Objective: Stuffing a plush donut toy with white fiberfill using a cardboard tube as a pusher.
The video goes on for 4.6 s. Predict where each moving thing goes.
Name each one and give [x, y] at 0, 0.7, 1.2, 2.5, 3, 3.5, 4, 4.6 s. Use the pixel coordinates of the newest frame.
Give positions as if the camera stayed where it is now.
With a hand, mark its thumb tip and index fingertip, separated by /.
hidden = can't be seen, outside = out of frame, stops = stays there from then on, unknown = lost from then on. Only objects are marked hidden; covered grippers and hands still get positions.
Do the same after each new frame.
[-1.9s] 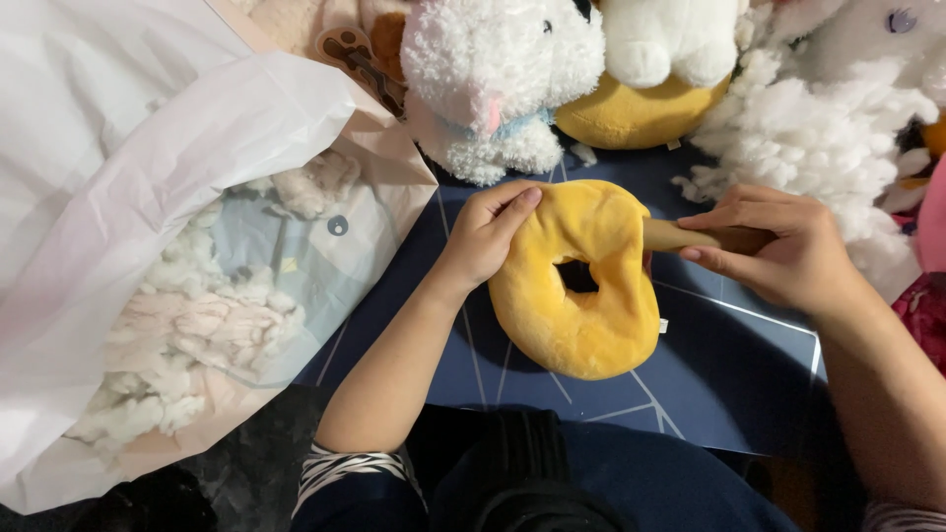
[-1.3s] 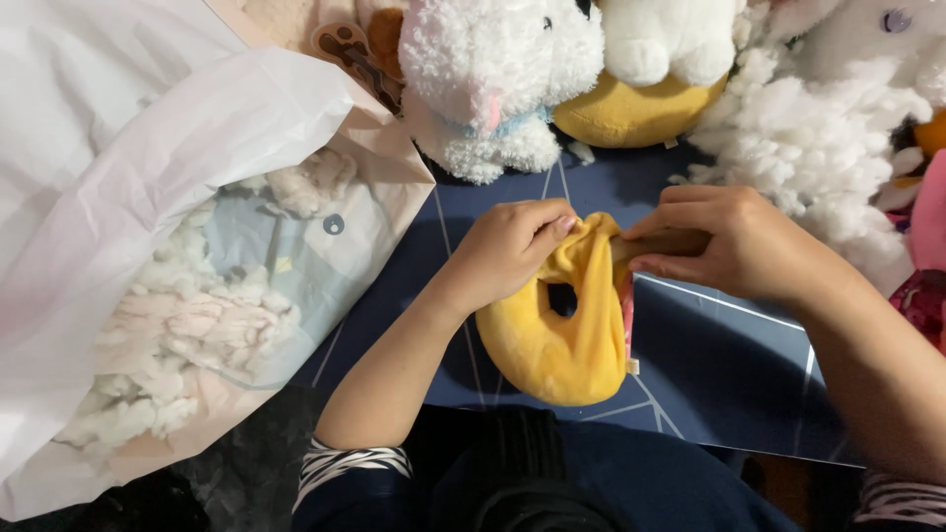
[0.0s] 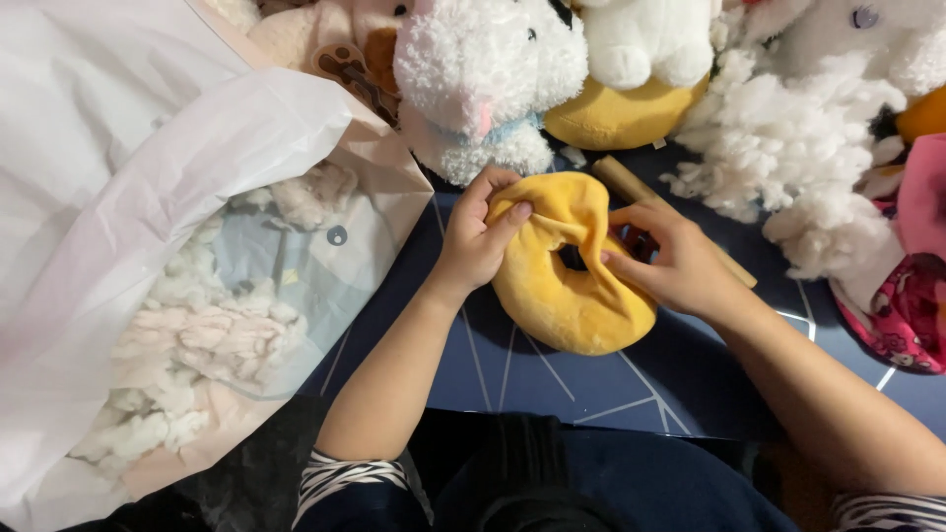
yellow plush donut: [571, 263] [568, 257] [566, 251] [574, 208] [579, 226] [566, 223] [570, 228] [575, 232]
left hand: [531, 201]/[526, 187] [513, 187]/[517, 184] [524, 201]/[506, 167] [503, 234]/[490, 233] [514, 187]/[520, 173] [501, 179]/[491, 160] [596, 272]/[576, 225] [520, 248]/[528, 204]
right hand: [602, 254]/[606, 223] [678, 206]/[664, 212] [614, 238]/[639, 192] [626, 252]/[673, 175] [644, 239]/[645, 216] [651, 211]/[673, 189] [598, 270]/[598, 243] [618, 291]/[614, 239]

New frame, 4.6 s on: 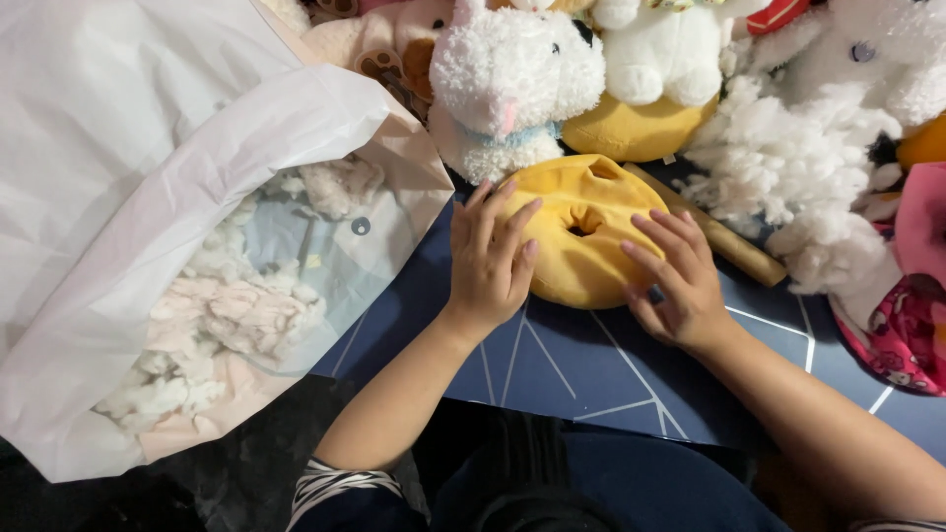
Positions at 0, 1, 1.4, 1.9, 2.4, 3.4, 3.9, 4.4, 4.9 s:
yellow plush donut: [584, 231] [584, 227] [585, 227] [582, 260] [581, 272] [582, 270] [570, 279] stops
white fiberfill clump: hidden hidden hidden [916, 124] [904, 146] [936, 180] [721, 191] [602, 216] [610, 213]
left hand: [531, 242]/[541, 203] [549, 271]/[549, 243] [515, 214]/[495, 185] [520, 220]/[536, 190] [528, 223]/[545, 208] [524, 231]/[549, 207] [542, 202]/[555, 189] [560, 214]/[558, 212] [562, 232]/[556, 223]
right hand: [622, 289]/[620, 239] [608, 276]/[609, 264] [806, 174]/[866, 117] [882, 134]/[903, 147] outside [945, 151]/[940, 159] [705, 208]/[707, 147] [600, 217]/[584, 191] [613, 222]/[600, 191]

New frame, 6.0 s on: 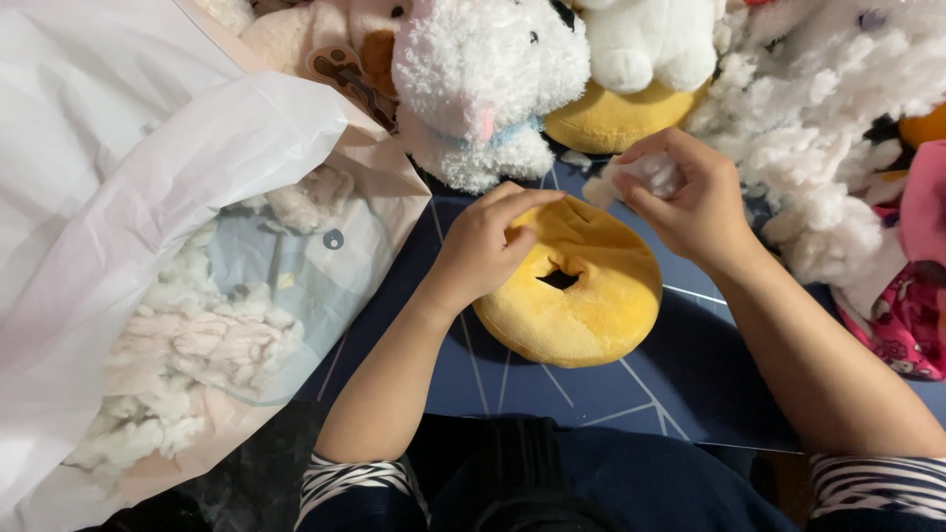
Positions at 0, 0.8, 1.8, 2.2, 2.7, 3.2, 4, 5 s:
yellow plush donut: [566, 282] [571, 286] [599, 275] [600, 275] [601, 284] [609, 279] [611, 279] [612, 287]
white fiberfill clump: [639, 177] [675, 166] [613, 228] [624, 245] [618, 249] [642, 233] [631, 230] [620, 243]
left hand: [524, 231]/[558, 200] [555, 239]/[552, 235] [584, 237]/[590, 242] [582, 242]/[593, 243] [589, 259]/[603, 259] [590, 240]/[592, 245] [589, 238]/[593, 236] [593, 251]/[597, 250]
right hand: [615, 178]/[619, 161] [657, 157]/[667, 145] [615, 225]/[597, 202] [605, 222]/[598, 239] [593, 262]/[575, 210] [636, 222]/[615, 178] [634, 245]/[623, 181] [633, 251]/[636, 204]

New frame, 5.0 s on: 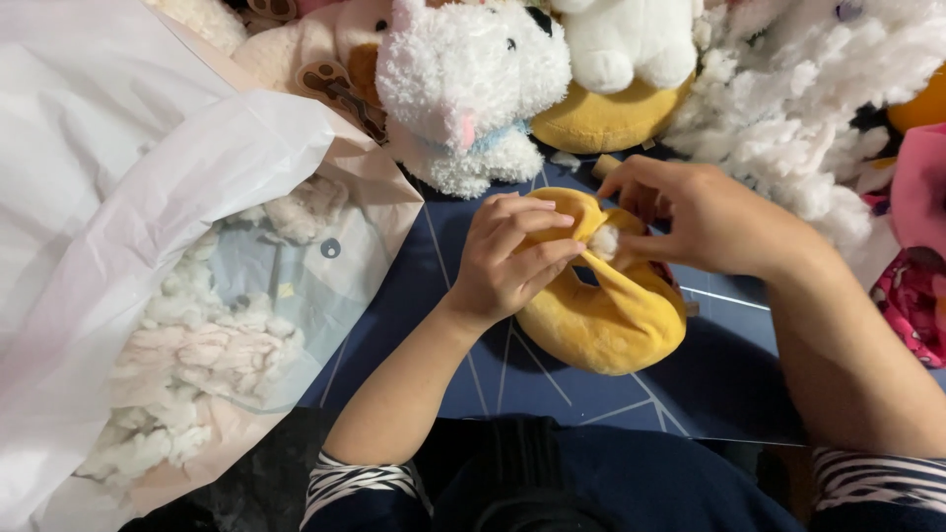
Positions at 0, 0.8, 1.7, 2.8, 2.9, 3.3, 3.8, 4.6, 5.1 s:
yellow plush donut: [599, 284] [599, 275] [592, 259] [604, 286] [607, 289] [608, 299] [617, 308] [612, 280] [602, 277]
white fiberfill clump: hidden hidden [775, 137] [636, 208] [628, 216] [614, 262] [615, 243] [618, 208] [614, 218]
left hand: [577, 249]/[581, 249] [573, 244]/[580, 244] [528, 195]/[528, 165] [550, 227]/[559, 225] [550, 232]/[562, 231] [571, 248]/[580, 249] [595, 275]/[605, 272] [578, 250]/[567, 228] [561, 239]/[558, 201]
right hand: [619, 248]/[620, 202] [586, 243]/[593, 254] [758, 154]/[770, 122] [661, 199]/[649, 198] [644, 217]/[632, 211] [604, 276]/[586, 258] [604, 252]/[599, 227] [623, 249]/[610, 226] [611, 250]/[598, 247]

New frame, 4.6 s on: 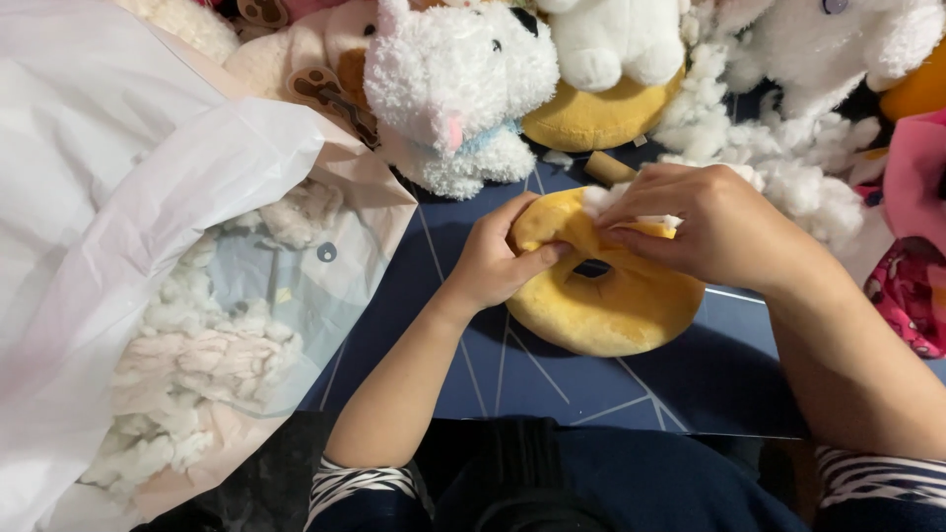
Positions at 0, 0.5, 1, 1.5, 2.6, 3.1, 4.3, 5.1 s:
yellow plush donut: [603, 276] [594, 273] [612, 300] [603, 282] [601, 284] [608, 306] [618, 319] [574, 294]
white fiberfill clump: [606, 204] [604, 214] [613, 216] [621, 218] [603, 238] hidden hidden hidden
left hand: [568, 247]/[558, 225] [552, 236]/[549, 198] [596, 275]/[598, 229] [564, 246]/[565, 215] [566, 262]/[565, 210] [600, 282]/[602, 234] [598, 301]/[596, 249] [527, 242]/[531, 241]
right hand: [612, 244]/[599, 222] [601, 246]/[589, 244] [596, 241]/[602, 214] [667, 217]/[662, 215] [584, 247]/[587, 232] [589, 254]/[592, 229] [584, 264]/[587, 216] [660, 220]/[656, 203]

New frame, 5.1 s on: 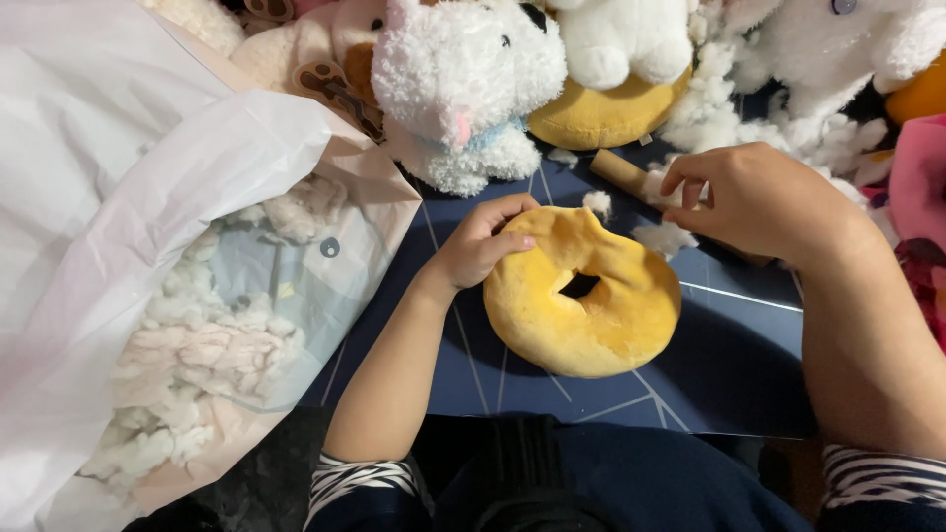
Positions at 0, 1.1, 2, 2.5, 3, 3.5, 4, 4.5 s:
yellow plush donut: [581, 291] [582, 293] [583, 309] [579, 293] [589, 291] [596, 280] [610, 268] [595, 230]
small white fiberfill tuft: [664, 238] [666, 238] [607, 287] [604, 266] [601, 247] [598, 228] [619, 220] [595, 232]
left hand: [534, 238]/[538, 237] [547, 234]/[556, 218] [557, 252]/[557, 215] [555, 241]/[550, 222] [549, 226]/[551, 212] [550, 241]/[562, 200] [568, 241]/[556, 199] [590, 234]/[567, 209]
right hand: [667, 219]/[663, 202] [666, 251]/[659, 199] [576, 307]/[572, 308] [583, 286]/[576, 285] [593, 264]/[582, 263] [594, 232]/[583, 212] [618, 225]/[591, 170] [611, 245]/[591, 171]

